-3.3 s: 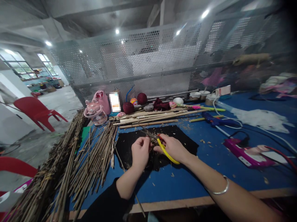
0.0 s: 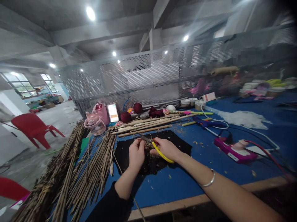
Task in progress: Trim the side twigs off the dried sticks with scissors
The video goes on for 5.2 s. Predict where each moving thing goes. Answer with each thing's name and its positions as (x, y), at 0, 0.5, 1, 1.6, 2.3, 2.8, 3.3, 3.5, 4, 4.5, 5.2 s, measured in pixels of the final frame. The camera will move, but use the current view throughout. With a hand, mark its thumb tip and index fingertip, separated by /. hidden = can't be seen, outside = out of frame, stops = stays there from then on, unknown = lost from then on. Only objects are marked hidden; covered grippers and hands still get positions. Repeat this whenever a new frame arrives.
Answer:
yellow-handled scissors: (153, 143) (156, 139) (156, 137) (158, 134) (155, 135) (162, 128) (170, 128) (169, 128) (168, 128) (165, 128) (158, 132)
short dried stick: (146, 143) (117, 142) hidden hidden hidden hidden hidden hidden hidden hidden hidden
thin dried stick with twigs: hidden hidden (110, 140) (151, 149) (147, 142) (154, 136) (165, 135) (164, 135) (162, 134) (158, 136) (153, 161)
left hand: (144, 141)/(146, 143) (124, 144)/(119, 142) (109, 135)/(108, 138) (139, 134)/(137, 136) (140, 135)/(140, 138) (145, 140)/(145, 142) (169, 167)/(172, 163) (169, 166)/(169, 167) (144, 147)/(144, 143) (141, 139)/(142, 136) (156, 143)/(159, 145)
right hand: (151, 152)/(156, 147) (152, 144)/(159, 144) (152, 143)/(159, 144) (152, 141)/(156, 141) (149, 146)/(151, 145) (155, 138)/(157, 137) (160, 133)/(160, 134) (161, 132)/(161, 133) (160, 133)/(163, 134) (157, 136)/(160, 135) (154, 138)/(157, 141)

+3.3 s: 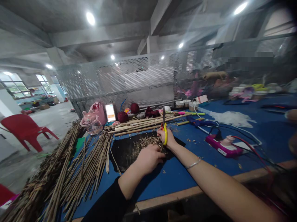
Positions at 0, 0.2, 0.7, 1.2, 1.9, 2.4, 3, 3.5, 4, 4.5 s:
yellow-handled scissors: (165, 126) (164, 126) (163, 126) (160, 126) (153, 129) (156, 128) (150, 134) stops
thin dried stick with twigs: (160, 133) (159, 133) (157, 132) (153, 133) (148, 156) (152, 158) (148, 153) stops
left hand: (164, 162)/(166, 159) (163, 162)/(163, 163) (140, 145)/(140, 141) (137, 137)/(138, 134) (151, 139)/(154, 142) (155, 143)/(156, 148) (144, 136)/(145, 136) (146, 138)/(147, 137) (145, 137)/(147, 137) (145, 137)/(147, 140)
right hand: (155, 131)/(156, 132) (156, 130)/(156, 131) (155, 131)/(158, 132) (153, 134)/(155, 133) (149, 135)/(152, 138) (150, 137)/(152, 134) (146, 144)/(150, 140) (145, 147)/(149, 140) (145, 146)/(149, 141) (145, 146)/(149, 139)

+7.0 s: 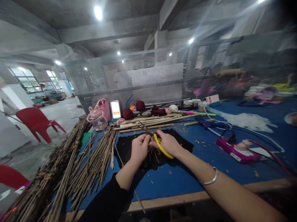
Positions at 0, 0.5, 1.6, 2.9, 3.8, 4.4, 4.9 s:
left hand: (150, 136)/(153, 139) (148, 135)/(151, 135) (150, 136)/(150, 134) (148, 135)/(149, 134) (151, 137)/(153, 134) (151, 136)/(153, 140) (151, 136)/(155, 138)

